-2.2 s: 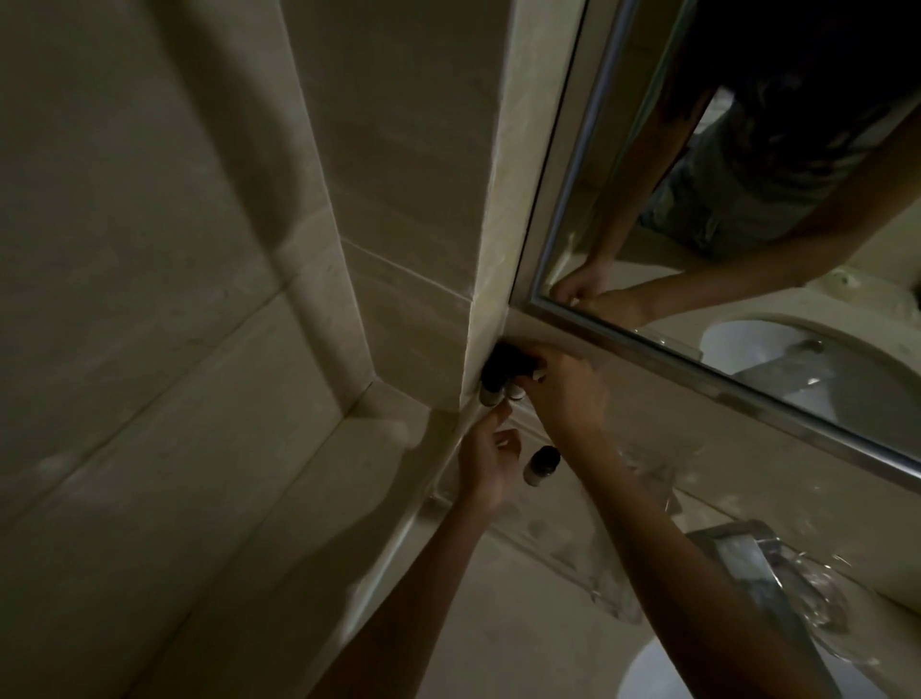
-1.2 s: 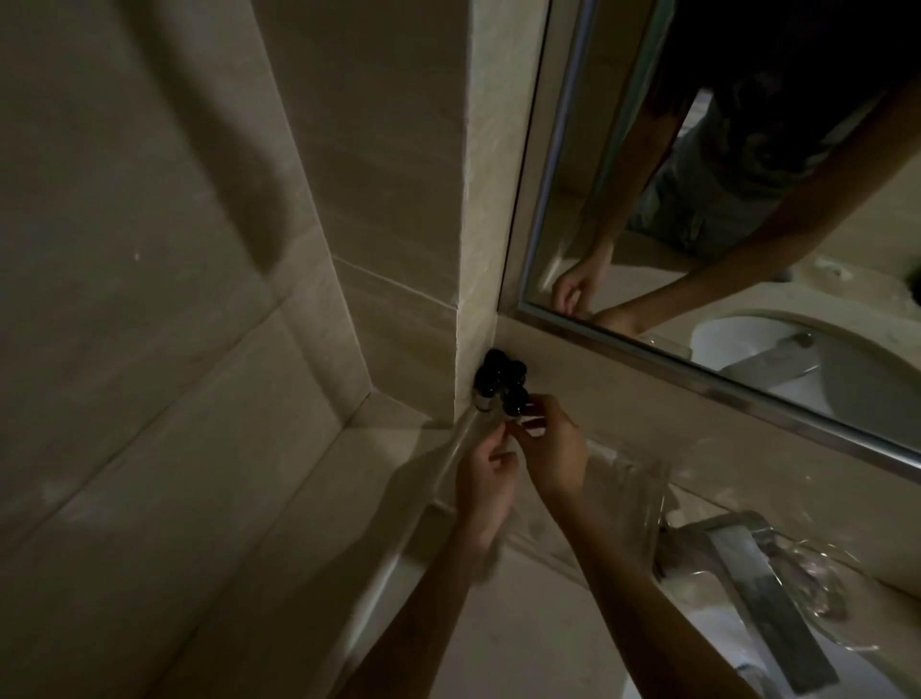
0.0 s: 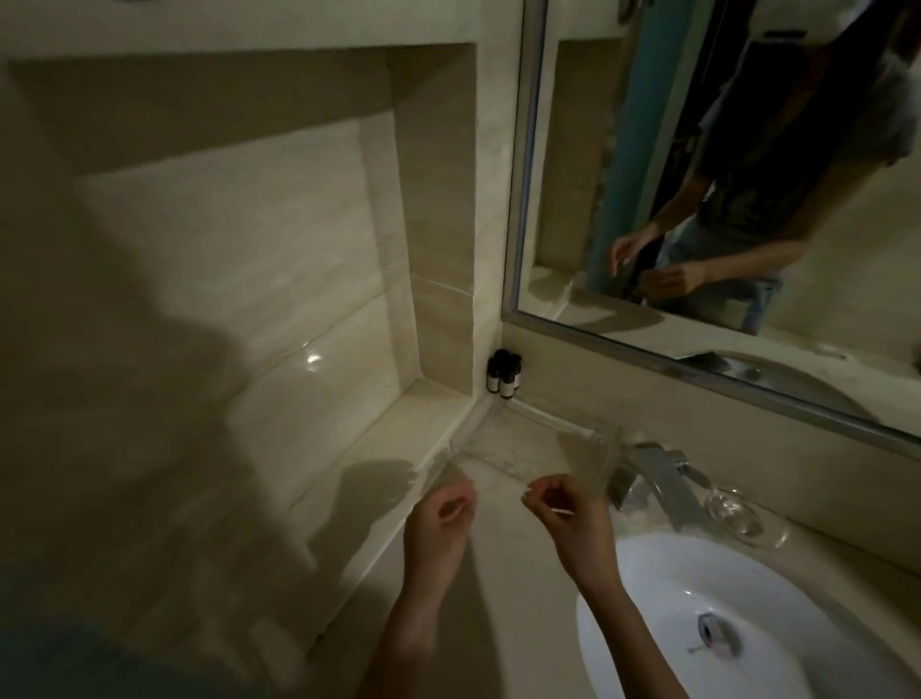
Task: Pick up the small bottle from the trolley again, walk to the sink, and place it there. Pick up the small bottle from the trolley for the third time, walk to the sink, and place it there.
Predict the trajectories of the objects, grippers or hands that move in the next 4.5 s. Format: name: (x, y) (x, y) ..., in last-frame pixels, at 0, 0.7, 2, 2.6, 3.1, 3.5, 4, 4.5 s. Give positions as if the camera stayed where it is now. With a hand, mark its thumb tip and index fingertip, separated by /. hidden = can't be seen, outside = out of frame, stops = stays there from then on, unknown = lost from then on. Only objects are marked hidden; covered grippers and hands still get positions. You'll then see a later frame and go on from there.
right hand: (526, 499)/(533, 499) outside unknown

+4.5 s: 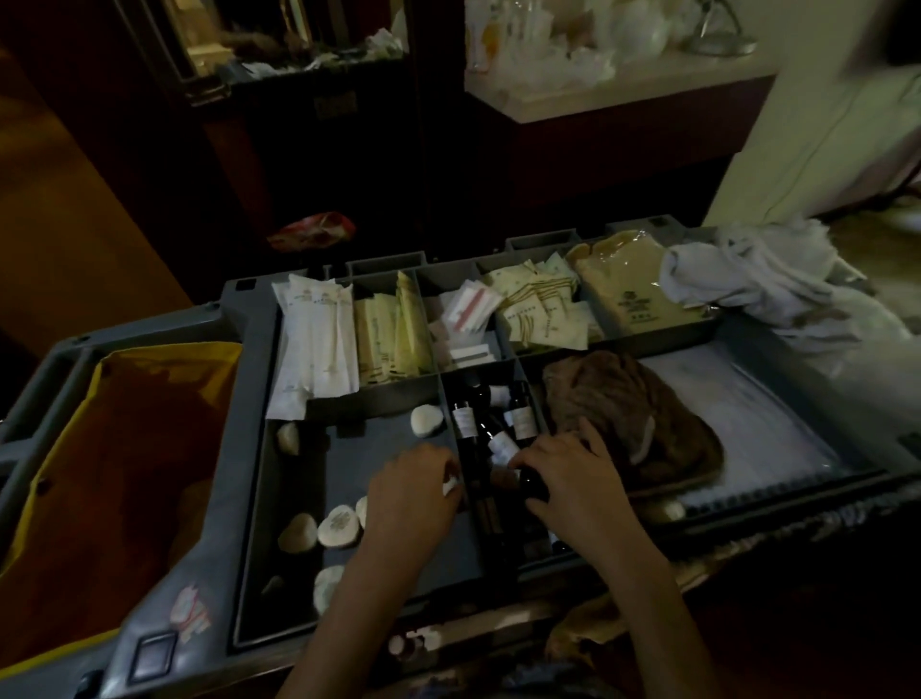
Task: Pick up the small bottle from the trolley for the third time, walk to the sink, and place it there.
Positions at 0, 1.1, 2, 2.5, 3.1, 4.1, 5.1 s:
small dark bottle with cream label: (527, 480) (483, 444) (416, 469) (412, 464) (394, 453) (503, 515) hidden
small dark bottle with white label: hidden hidden (468, 426) (468, 410) (443, 433) (596, 534) hidden
left hand: (462, 469)/(456, 460) (502, 467)/(495, 445) (425, 473)/(414, 470) (425, 474)/(414, 465) (407, 457)/(410, 455) (533, 535)/(543, 530) unknown
right hand: (522, 488)/(503, 447) (483, 451)/(492, 412) (450, 427)/(469, 416) (461, 422)/(463, 396) (447, 407)/(431, 394) (603, 531)/(584, 508) unknown

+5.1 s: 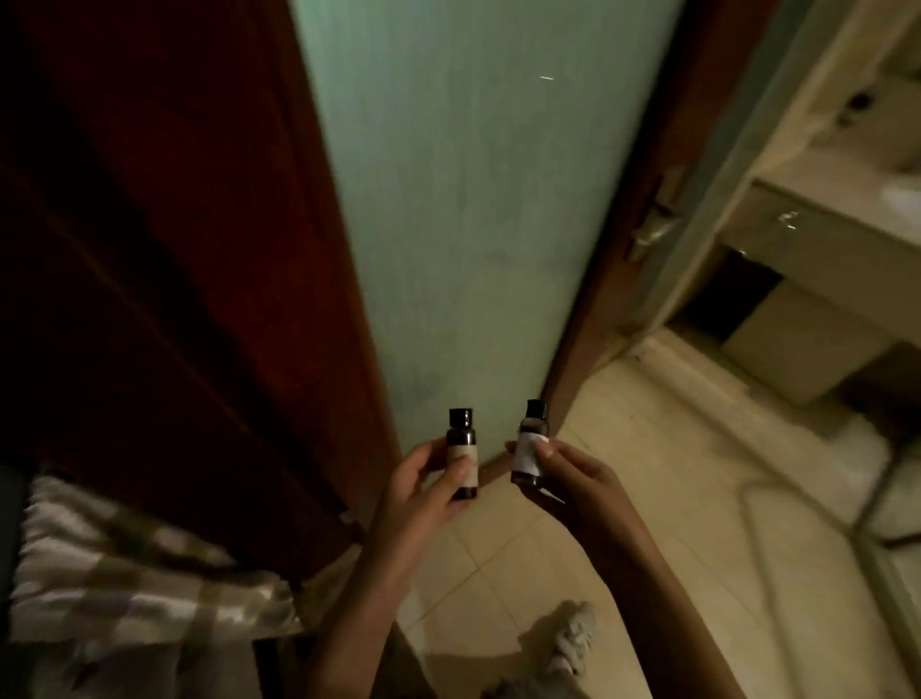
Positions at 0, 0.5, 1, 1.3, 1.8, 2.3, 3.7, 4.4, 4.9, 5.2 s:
small dark bottle with cream label: (462, 455) (775, 377) (907, 346) outside outside outside (853, 111) (861, 106) stops
small dark bottle with white label: (530, 444) (824, 387) outside outside outside outside (867, 108) stops
left hand: (475, 470)/(467, 444) (795, 401)/(774, 370) (906, 364)/(913, 336) outside outside outside (852, 117)/(852, 108) (861, 111)/(860, 104) (861, 113)/(859, 105) (848, 123)/(846, 117)
right hand: (538, 448)/(514, 443) (832, 390)/(800, 381) outside outside outside outside (865, 110)/(870, 108) (865, 109)/(871, 110) (864, 106)/(861, 107) (863, 110)/(871, 104)

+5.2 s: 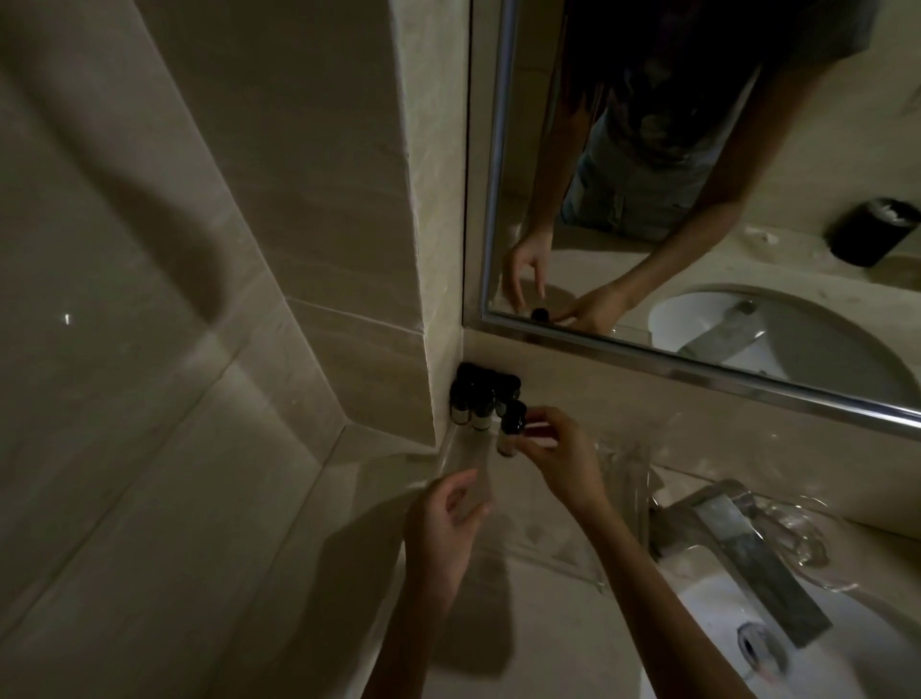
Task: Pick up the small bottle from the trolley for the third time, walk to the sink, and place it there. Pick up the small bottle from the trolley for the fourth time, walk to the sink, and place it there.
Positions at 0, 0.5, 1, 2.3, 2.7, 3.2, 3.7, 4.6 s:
left hand: (490, 506)/(477, 469) (491, 524)/(489, 485) (505, 558)/(499, 520) unknown
right hand: (508, 438)/(516, 421) (500, 426)/(516, 420) (517, 455)/(525, 451) unknown

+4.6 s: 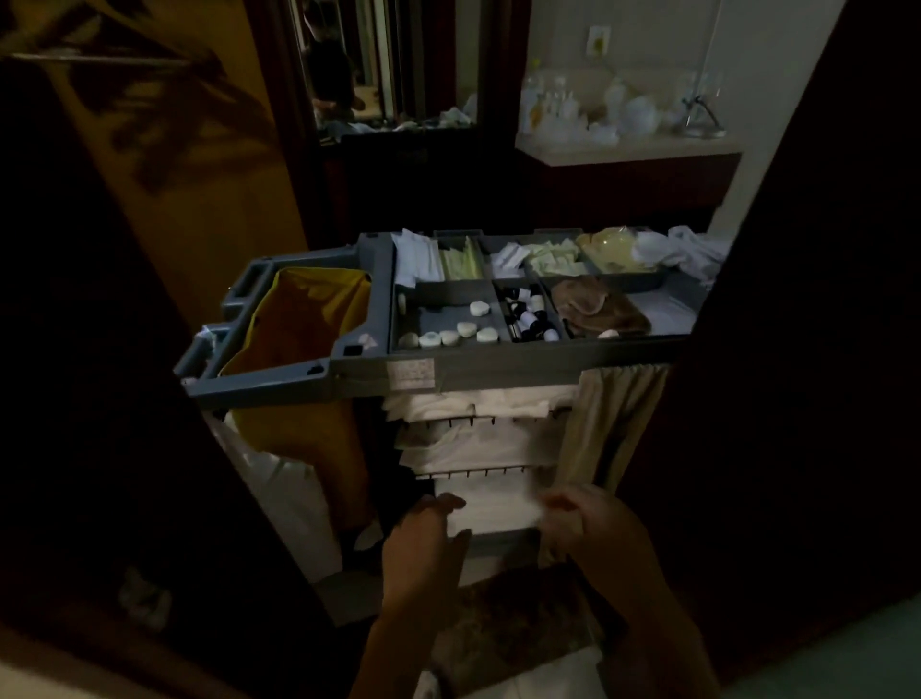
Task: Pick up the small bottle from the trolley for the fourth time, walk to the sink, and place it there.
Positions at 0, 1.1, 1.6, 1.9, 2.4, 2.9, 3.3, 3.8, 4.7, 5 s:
small dark bottle with cream label: hidden (518, 341) (518, 341) (516, 336) (519, 298) (487, 308) (483, 308) (484, 311) (708, 445) outside
small dark bottle with white label: hidden (527, 314) (527, 314) (527, 314) (527, 314) (527, 314) (525, 321) (527, 311) (729, 485) outside
left hand: (470, 514)/(470, 483) (486, 336)/(490, 318) (500, 326)/(505, 310) (501, 318)/(504, 308) (506, 297)/(507, 295) (496, 300)/(498, 302) (492, 303)/(495, 297) (493, 303)/(496, 300) (708, 433)/(709, 422) outside
right hand: (537, 516)/(532, 495) (514, 329)/(512, 316) (509, 330)/(509, 318) (510, 319)/(520, 312) (525, 290)/(526, 279) (507, 293)/(511, 285) (519, 341)/(528, 318) (516, 310)/(520, 307) (713, 469)/(722, 479) outside

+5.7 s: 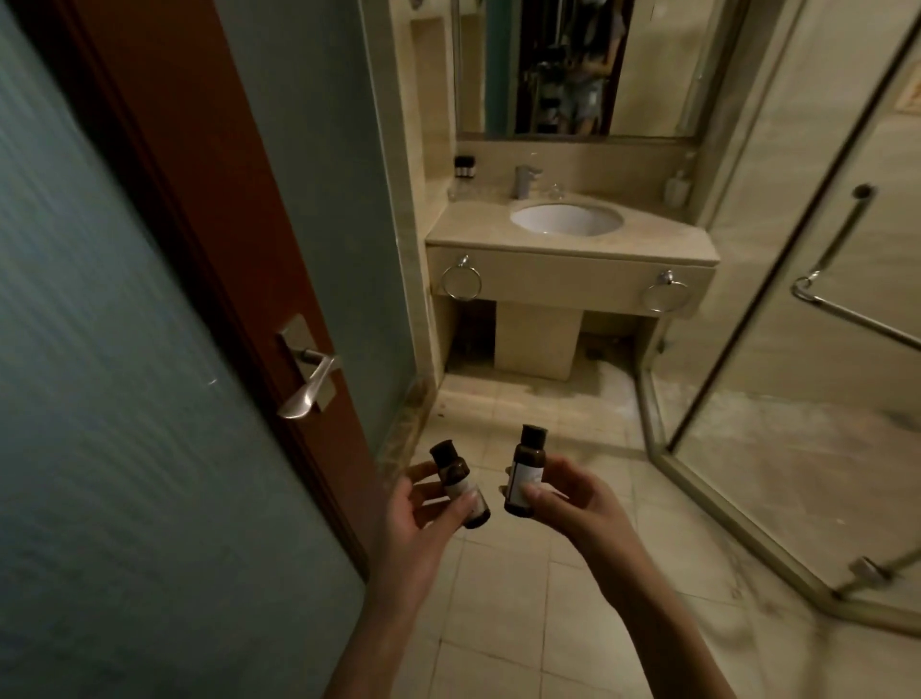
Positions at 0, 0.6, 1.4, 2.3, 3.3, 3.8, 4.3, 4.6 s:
small dark bottle with cream label: (460, 484) (500, 422) (500, 270) (482, 176) (478, 161) (476, 173) stops
small dark bottle with white label: (525, 471) (543, 416) (521, 270) (495, 174) (487, 162) (483, 167) stops
left hand: (476, 499)/(451, 466) (507, 435)/(498, 408) (504, 277)/(500, 262) (484, 179)/(481, 173) (481, 165)/(478, 158) (480, 176)/(476, 170) stops
right hand: (517, 486)/(515, 459) (537, 431)/(541, 404) (518, 280)/(521, 268) (493, 178)/(494, 174) (485, 165)/(486, 163) stops

